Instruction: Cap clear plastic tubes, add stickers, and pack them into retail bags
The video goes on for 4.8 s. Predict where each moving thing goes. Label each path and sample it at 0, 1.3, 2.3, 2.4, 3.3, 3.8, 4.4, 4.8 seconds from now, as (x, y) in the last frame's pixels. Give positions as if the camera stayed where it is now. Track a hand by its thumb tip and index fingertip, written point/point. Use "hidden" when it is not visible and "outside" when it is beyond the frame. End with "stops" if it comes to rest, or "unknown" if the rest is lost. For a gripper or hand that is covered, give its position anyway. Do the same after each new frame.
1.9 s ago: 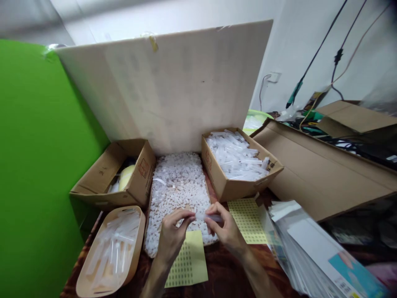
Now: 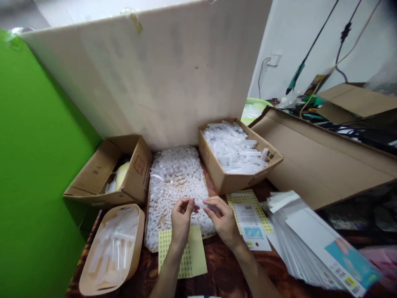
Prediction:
yellow sticker sheet: (184, 252) (184, 252) (193, 241) (196, 236) (206, 232) (206, 235) (204, 235) (202, 231)
clear plastic tube: (208, 206) (203, 231) (217, 226) (218, 226) (223, 225) (222, 228) (219, 228) (215, 229)
left hand: (194, 200)/(194, 202) (195, 234)/(203, 233) (188, 218)/(189, 217) (190, 216)/(191, 214) (203, 223)/(203, 223) (202, 225)/(201, 226) (201, 226)/(200, 231) (212, 227)/(212, 231)
right hand: (205, 207)/(202, 204) (202, 224)/(206, 234) (205, 230)/(203, 227) (204, 230)/(203, 230) (207, 222)/(205, 225) (207, 226)/(203, 226) (203, 225)/(203, 228) (206, 225)/(206, 229)

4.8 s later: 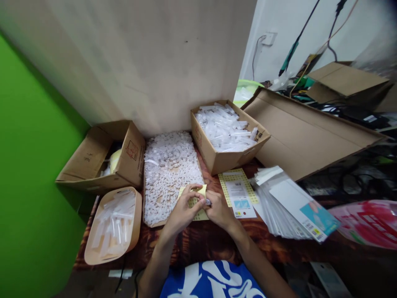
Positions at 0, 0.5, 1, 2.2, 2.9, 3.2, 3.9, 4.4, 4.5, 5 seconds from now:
clear plastic tube: (208, 202) (209, 203) (209, 202) (121, 202) hidden hidden hidden hidden hidden hidden
clear plastic tube: hidden hidden hidden hidden hidden (228, 135) (202, 173) (192, 249) (193, 253) (195, 197)
left hand: (205, 199)/(205, 203) (206, 200)/(206, 203) (204, 200)/(203, 194) (170, 194)/(171, 195) (183, 174)/(184, 176) (171, 171)/(171, 167) (171, 177)/(172, 175) (168, 184)/(167, 183) (168, 185)/(168, 184) (176, 191)/(176, 191)
right hand: (199, 199)/(200, 203) (202, 200)/(203, 205) (203, 201)/(203, 203) (128, 203)/(120, 200) (227, 151)/(225, 152) (219, 133)/(221, 127) (207, 161)/(205, 162) (202, 213)/(197, 211) (195, 255)/(189, 248) (199, 201)/(198, 194)

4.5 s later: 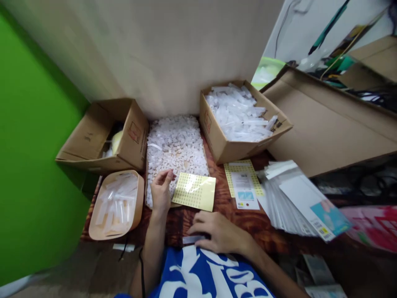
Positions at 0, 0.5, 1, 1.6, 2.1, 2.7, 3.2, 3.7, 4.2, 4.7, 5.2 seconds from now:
yellow sticker sheet: (194, 191) (194, 191) (194, 191) (194, 191) (194, 191) (194, 191) (194, 191) (194, 191) (194, 191) (197, 191) (202, 195)
clear plastic tube: (194, 240) (200, 187) (202, 180) (205, 181) (221, 173) (209, 173) (211, 184) (208, 186) (204, 188) (230, 185) (221, 192)
left hand: (172, 172)/(171, 171) (179, 179)/(179, 178) (189, 180)/(190, 179) (197, 180)/(198, 180) (182, 152)/(184, 152) (198, 176)/(199, 172) (205, 193)/(204, 185) (196, 183)/(200, 195) (198, 190)/(203, 188) (202, 202)/(202, 185) (203, 200)/(203, 187)
right hand: (195, 241)/(189, 234) (203, 192)/(203, 184) (206, 181)/(206, 180) (204, 181)/(207, 183) (216, 171)/(218, 171) (214, 177)/(215, 180) (212, 180)/(214, 182) (208, 186)/(210, 185) (207, 183)/(208, 186) (222, 183)/(223, 189) (205, 193)/(206, 195)

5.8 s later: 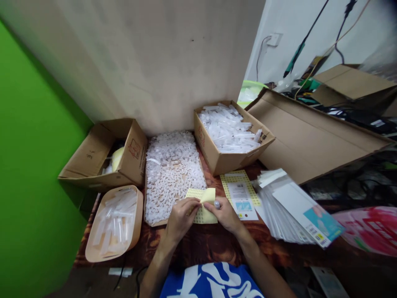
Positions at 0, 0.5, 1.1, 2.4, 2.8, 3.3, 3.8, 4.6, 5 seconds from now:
clear plastic tube: (217, 204) (217, 204) (217, 204) (212, 208) (212, 208) (211, 207) (215, 205) (107, 232) hidden
left hand: (198, 207)/(202, 206) (198, 205)/(201, 206) (199, 204)/(201, 205) (211, 206)/(210, 209) (210, 205)/(210, 208) (210, 204)/(209, 203) (199, 202)/(199, 198) (167, 192)/(165, 189) (168, 194)/(173, 190)
right hand: (204, 203)/(205, 208) (204, 202)/(206, 208) (204, 203)/(205, 208) (206, 204)/(205, 206) (206, 204)/(205, 207) (206, 204)/(203, 206) (210, 205)/(208, 209) (115, 240)/(103, 238) (226, 145)/(226, 143)

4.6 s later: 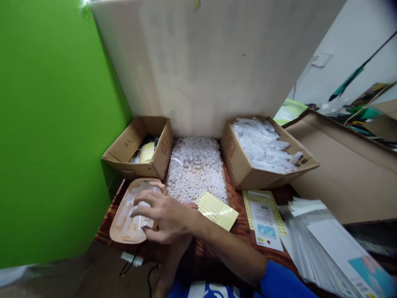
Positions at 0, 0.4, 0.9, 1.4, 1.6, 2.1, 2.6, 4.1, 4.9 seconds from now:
clear plastic tube: hidden hidden hidden hidden (273, 150) (225, 203) (229, 207) (246, 204) (237, 207)
left hand: (190, 194)/(188, 190) (188, 197)/(194, 194) (205, 190)/(207, 191) (205, 191)/(207, 192) (207, 191)/(210, 188) (217, 203)/(218, 203) (219, 206)/(223, 210) (217, 184)/(213, 182) (227, 205)/(226, 207)
right hand: (146, 226)/(136, 222) (260, 161)/(259, 159) (263, 171)/(254, 169) (266, 165)/(262, 167) (271, 146)/(265, 147) (219, 199)/(221, 206) (219, 202)/(228, 210) (239, 203)/(238, 201) (231, 207)/(232, 207)

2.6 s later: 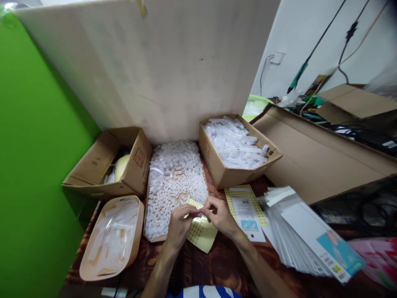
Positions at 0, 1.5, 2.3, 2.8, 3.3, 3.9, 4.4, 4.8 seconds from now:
yellow sticker sheet: (202, 228) (202, 228) (202, 228) (202, 228) (202, 228) (204, 220) (206, 212) (208, 216)
clear plastic tube: (208, 211) (223, 205) (215, 211) (214, 213) (211, 219) (237, 223) (223, 220) (221, 220)
left hand: (199, 212)/(203, 216) (196, 189)/(193, 188) (206, 210)/(205, 212) (207, 221)/(207, 212) (203, 222)/(205, 220) (200, 232)/(203, 214) (202, 223)/(206, 212) (205, 224)/(206, 222)
right hand: (198, 208)/(208, 215) (216, 206)/(215, 204) (209, 212)/(210, 211) (211, 212)/(213, 213) (208, 215)/(211, 219) (235, 210)/(231, 220) (206, 219)/(209, 224) (205, 220)/(203, 217)

